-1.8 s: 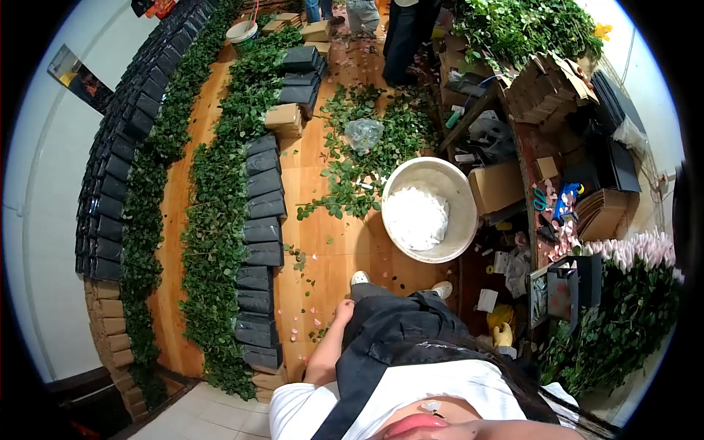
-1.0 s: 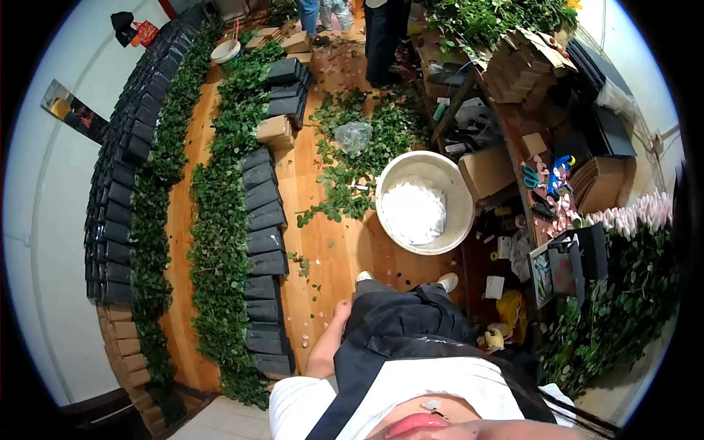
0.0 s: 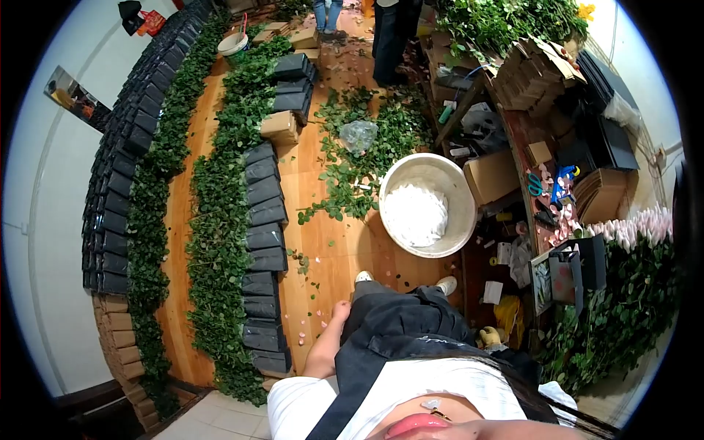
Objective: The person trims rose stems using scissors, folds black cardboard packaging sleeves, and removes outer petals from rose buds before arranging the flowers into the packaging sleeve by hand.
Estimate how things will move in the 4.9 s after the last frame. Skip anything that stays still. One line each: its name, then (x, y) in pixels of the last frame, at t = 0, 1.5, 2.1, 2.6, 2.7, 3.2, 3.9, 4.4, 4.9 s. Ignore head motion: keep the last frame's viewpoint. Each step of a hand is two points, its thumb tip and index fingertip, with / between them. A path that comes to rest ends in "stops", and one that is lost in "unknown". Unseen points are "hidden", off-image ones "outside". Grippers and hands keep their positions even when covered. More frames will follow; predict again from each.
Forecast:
white foam bud nets: hidden hidden (577, 255) (577, 255) (577, 255) (569, 256) (564, 257) (568, 254) (560, 237)
left hand: (349, 301)/(350, 302) (352, 299)/(354, 301) (419, 261)/(416, 261) (564, 238)/(563, 236) (568, 235)/(567, 234) (561, 264)/(556, 259) (556, 267)/(552, 265) (572, 231)/(568, 230) (559, 231)/(556, 233)
right hand: (478, 330)/(482, 327) (470, 322)/(471, 319) (611, 284)/(616, 275) (568, 289)/(571, 286) (568, 290)/(572, 284) (564, 282)/(563, 283) (554, 285)/(552, 288) (567, 277)/(564, 280) (558, 278)/(558, 282)

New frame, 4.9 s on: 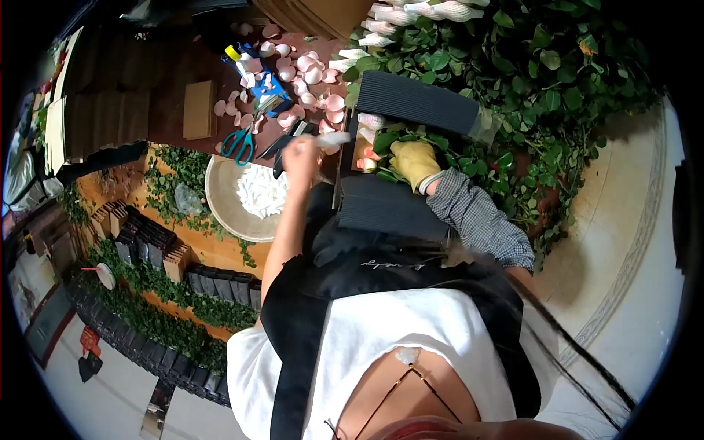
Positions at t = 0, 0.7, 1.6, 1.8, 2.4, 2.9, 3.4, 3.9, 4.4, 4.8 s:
white foam bud nets: (328, 141) (352, 147) (308, 131) (321, 163) (352, 151) (231, 182) hidden hidden hidden hidden
bunch of pink roses: (381, 147) (381, 151) (384, 147) (386, 149) (396, 138) (389, 150) (387, 138) (386, 145) (387, 139) (376, 145)
left hand: (316, 140)/(320, 143) (358, 136)/(356, 134) (309, 129)/(311, 133) (332, 144)/(326, 142) (362, 130)/(366, 133) (280, 174)/(274, 171) (383, 138)/(376, 135) (350, 119)/(350, 127) (384, 135)/(378, 128) (339, 151)/(344, 154)
right hand: (393, 160)/(402, 155) (395, 146)/(399, 144) (399, 137)/(409, 133) (401, 140)/(412, 136) (407, 136)/(413, 135) (409, 139)/(411, 130) (404, 135)/(409, 125) (406, 137)/(409, 125) (407, 137)/(409, 123) (406, 151)/(407, 134)

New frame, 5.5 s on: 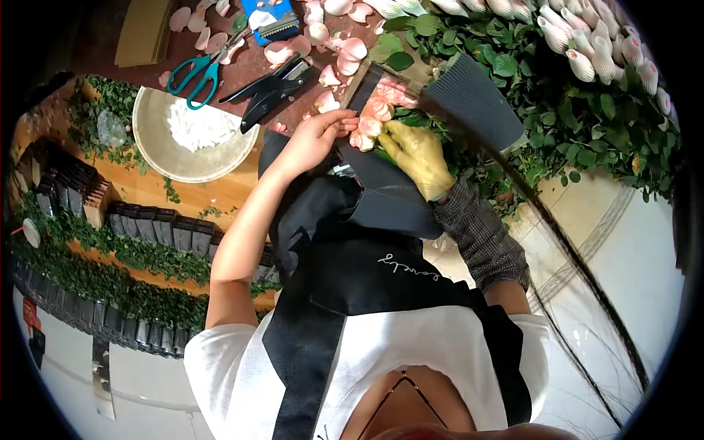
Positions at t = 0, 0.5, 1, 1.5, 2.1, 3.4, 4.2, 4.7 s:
left hand: (336, 126)/(353, 115) (334, 117)/(347, 115) (379, 135)/(379, 134) (377, 138)/(383, 118) (380, 136)/(383, 119) (372, 102)/(370, 98) (369, 94)/(363, 91) (374, 104)/(381, 94)
right hand: (386, 139)/(391, 131) (371, 150)/(390, 136) (393, 127)/(404, 123) (399, 128)/(406, 121) (406, 123)/(403, 111) (408, 132)/(412, 110) stops

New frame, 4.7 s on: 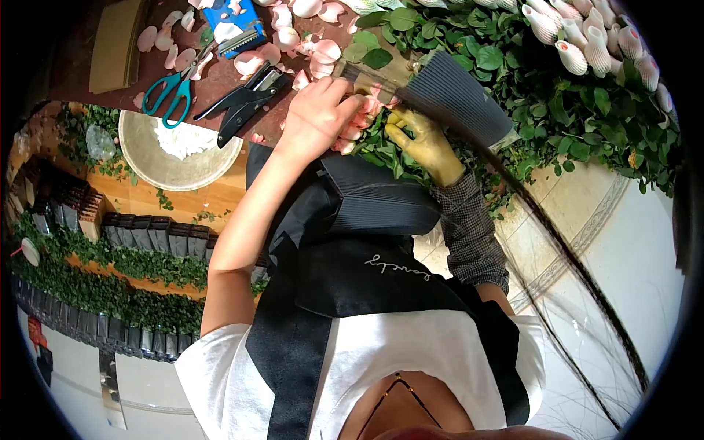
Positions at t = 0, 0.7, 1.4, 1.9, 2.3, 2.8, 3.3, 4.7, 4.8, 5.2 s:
bunch of pink roses: (367, 119) (369, 118) (360, 119) (363, 120) (379, 120) (371, 106) (373, 104) hidden hidden hidden
black corrugated sheet: hidden hidden hidden hidden hidden hidden hidden (446, 49) (445, 43) (443, 91)
left hand: (349, 108)/(356, 97) (373, 114)/(362, 79) (367, 110)/(354, 90) (318, 105)/(312, 98) (372, 138)/(364, 138) (366, 141)/(358, 132) (368, 141)/(362, 130) (339, 142)/(312, 138) (341, 137)/(331, 122) (445, 119)/(436, 106)
right hand: (387, 130)/(387, 109) (386, 129)/(389, 105) (381, 108)/(383, 116) (388, 105)/(387, 103) (399, 120)/(402, 103) (450, 120)/(480, 58) unknown

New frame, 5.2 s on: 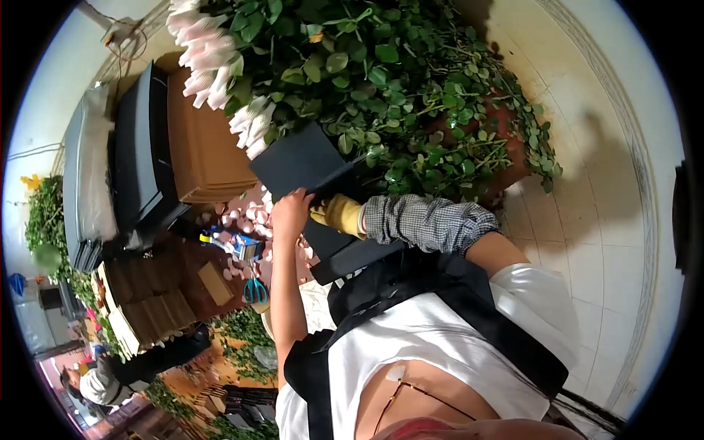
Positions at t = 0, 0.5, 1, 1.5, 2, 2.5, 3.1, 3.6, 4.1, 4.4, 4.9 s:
small brown cardboard piece: (215, 283) (215, 283) (214, 276) (271, 280) (320, 221) (313, 226) (316, 219) (323, 219) (323, 221) (321, 220) (322, 227)
leafy rose stems with netted buds: hidden hidden hidden hidden hidden hidden hidden hidden (387, 130) (393, 138) (444, 136)
left hand: (311, 195)/(303, 197) (234, 257)/(224, 252) (226, 283)/(211, 288) (274, 287)/(263, 276) (320, 229)/(324, 235) (314, 239)/(310, 239) (334, 232)/(331, 227) (346, 233)/(337, 232) (342, 233)/(336, 231) (343, 233)/(337, 230) (338, 235)/(328, 220)
right hand: (341, 226)/(311, 211) (337, 227)/(313, 214) (336, 230)/(306, 216) (340, 230)/(310, 215) (344, 222)/(331, 216) (336, 227)/(311, 214) (326, 223)/(314, 218) (382, 191)/(381, 176) (384, 130)/(373, 111) (391, 129)/(386, 130) (521, 144)/(513, 126)

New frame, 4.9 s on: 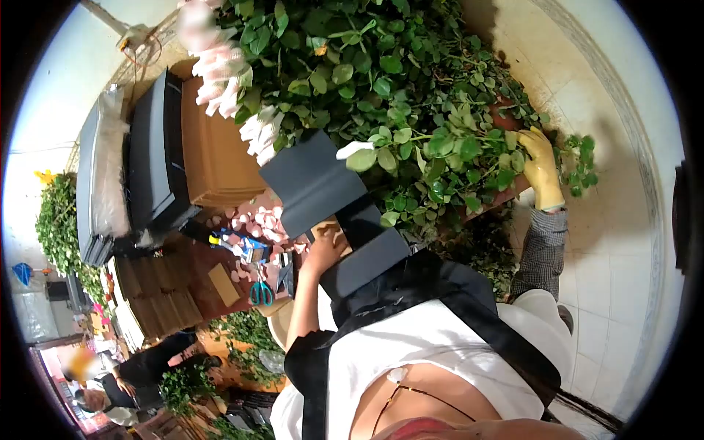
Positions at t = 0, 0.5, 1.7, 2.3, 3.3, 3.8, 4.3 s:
black corrugated sheet: (321, 192) (321, 192) (321, 192) (321, 192) (314, 181) stops
leafy rose stems with netted buds: (445, 145) (409, 198) (415, 196) (411, 197) (417, 197) stops
left hand: (343, 241)/(334, 227) (321, 234)/(329, 224) (339, 252)/(341, 244) (342, 252)/(341, 240) (338, 252)/(335, 231) (337, 251)/(336, 229) (313, 240)/(313, 235)
right hand: (522, 152)/(513, 134) (455, 185)/(442, 169) (479, 169)/(461, 147) (444, 186)/(440, 186) (334, 194)/(334, 184) (324, 201)/(319, 193) (326, 201)/(320, 193)

